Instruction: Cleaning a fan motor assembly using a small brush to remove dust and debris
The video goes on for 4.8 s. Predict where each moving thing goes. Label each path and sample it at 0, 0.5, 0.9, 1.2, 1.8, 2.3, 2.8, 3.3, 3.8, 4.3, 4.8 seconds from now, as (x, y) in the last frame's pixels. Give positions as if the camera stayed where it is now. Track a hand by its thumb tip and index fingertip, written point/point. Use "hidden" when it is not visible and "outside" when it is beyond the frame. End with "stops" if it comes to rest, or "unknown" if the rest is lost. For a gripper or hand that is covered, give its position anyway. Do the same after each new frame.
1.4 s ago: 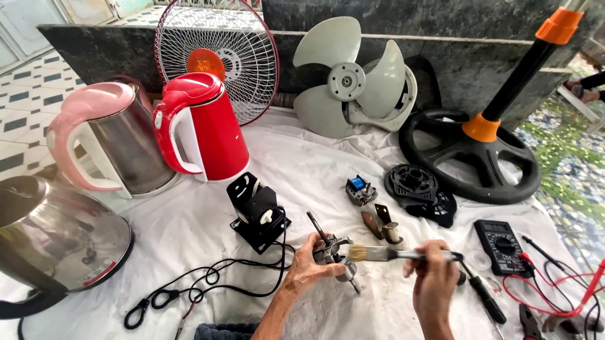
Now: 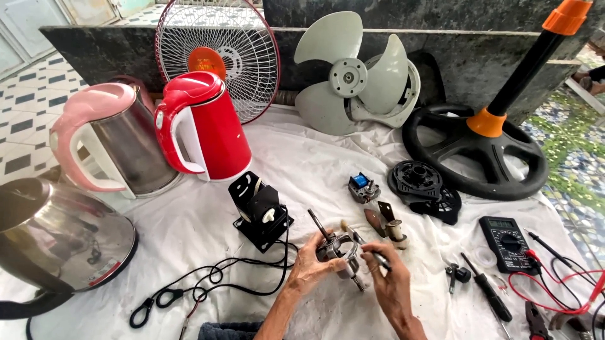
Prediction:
small paintbrush with grey handle: (367, 246) (362, 244) (361, 240) (363, 239) (407, 244) (410, 251) (398, 259) (398, 258) (390, 259) (403, 259) (396, 266)
left hand: (343, 262)/(337, 228) (339, 265)/(333, 231) (339, 261)/(336, 234) (338, 265)/(334, 235) (340, 258)/(330, 239) stops
right hand: (366, 257)/(363, 249) (356, 262)/(361, 251) (351, 264)/(361, 248) (353, 262)/(362, 247) (439, 242)/(420, 244) (429, 245)/(417, 250) (412, 255)/(403, 258) (412, 250)/(405, 252) (393, 256)/(399, 255) (418, 247)/(412, 260) (405, 255)/(399, 269)

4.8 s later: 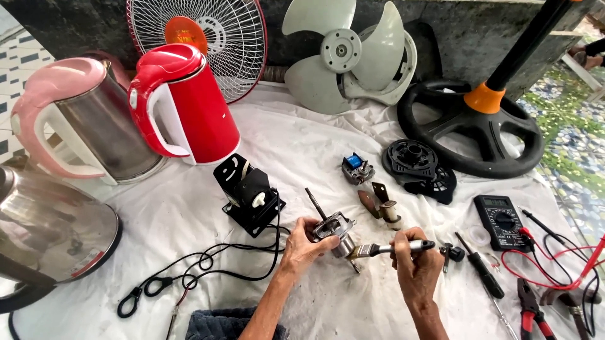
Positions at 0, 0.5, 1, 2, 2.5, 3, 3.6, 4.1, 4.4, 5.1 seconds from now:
small paintbrush with grey handle: (390, 248) (386, 252) (396, 244) (397, 238) (395, 238) (401, 236) (416, 230) (404, 231) stops
right hand: (400, 238)/(394, 252) (397, 236)/(394, 252) (407, 232)/(400, 244) (406, 229)/(396, 237) (412, 229)/(401, 233) (419, 227)/(407, 235) (444, 224)/(430, 232) (430, 228)/(416, 230) stops

